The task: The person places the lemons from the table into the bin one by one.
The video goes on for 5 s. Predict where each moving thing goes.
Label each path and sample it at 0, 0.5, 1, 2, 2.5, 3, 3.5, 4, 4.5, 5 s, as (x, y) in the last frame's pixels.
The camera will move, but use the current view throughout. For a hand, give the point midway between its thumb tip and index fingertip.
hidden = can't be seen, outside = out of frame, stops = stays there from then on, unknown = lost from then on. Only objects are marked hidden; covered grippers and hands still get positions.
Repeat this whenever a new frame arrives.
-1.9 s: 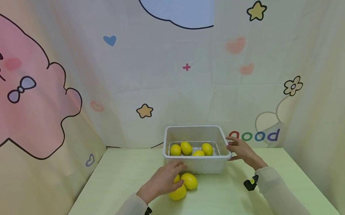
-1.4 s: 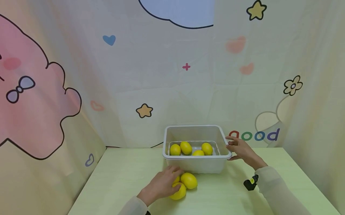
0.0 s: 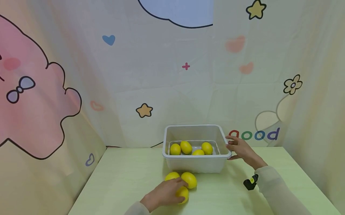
yellow lemon: (182, 195) (183, 197) (182, 198) (179, 175) (181, 165) (183, 151) (186, 138) (188, 134) (189, 136) (190, 138)
left hand: (187, 187) (188, 193) (188, 193) (184, 172) (186, 163) (188, 150) (191, 138) (193, 135) (194, 138) (194, 140)

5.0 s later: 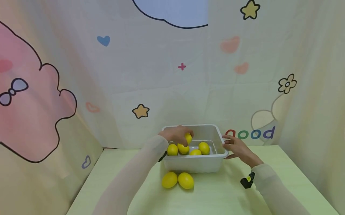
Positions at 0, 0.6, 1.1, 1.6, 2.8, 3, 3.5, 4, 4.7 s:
left hand: (191, 140) (193, 141) (191, 141) (186, 140) (180, 156) (179, 161) (178, 169) (178, 171) (177, 176)

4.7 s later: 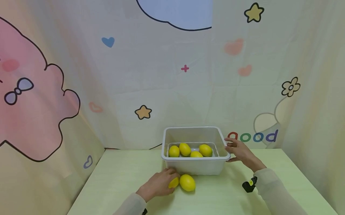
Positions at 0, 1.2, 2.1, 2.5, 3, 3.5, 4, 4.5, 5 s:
yellow lemon: (172, 182) (173, 186) (173, 183) (172, 179) (172, 170) (171, 161) (173, 152) (176, 143) (178, 140)
left hand: (179, 177) (179, 182) (178, 180) (177, 176) (177, 168) (176, 159) (178, 150) (181, 143) (184, 140)

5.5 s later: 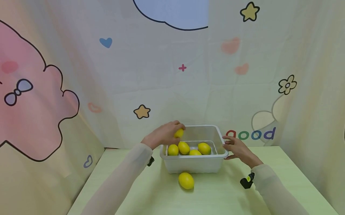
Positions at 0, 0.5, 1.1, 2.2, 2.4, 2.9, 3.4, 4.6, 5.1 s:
yellow lemon: (179, 133) (181, 129) (183, 133) (193, 146) stops
left hand: (184, 133) (186, 130) (187, 134) (189, 134) (189, 133) (186, 137) (185, 146) (191, 171) (192, 175)

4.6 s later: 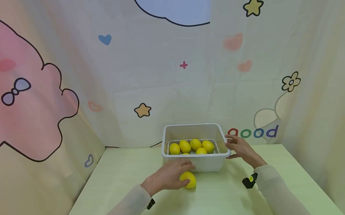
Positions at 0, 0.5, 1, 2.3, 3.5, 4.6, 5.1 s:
yellow lemon: (188, 180) (189, 181) (190, 182) (191, 188) (188, 186) (184, 168) (182, 159)
left hand: (193, 170) (193, 175) (194, 177) (195, 184) (192, 183) (188, 165) (187, 157)

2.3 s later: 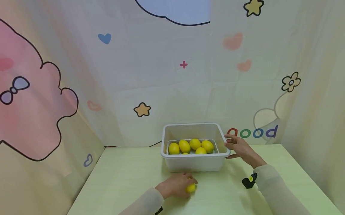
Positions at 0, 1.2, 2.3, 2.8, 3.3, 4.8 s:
yellow lemon: (190, 188) (188, 186) (183, 168) (181, 159) (179, 150) (179, 132)
left hand: (194, 184) (192, 183) (187, 165) (186, 157) (185, 149) (184, 133)

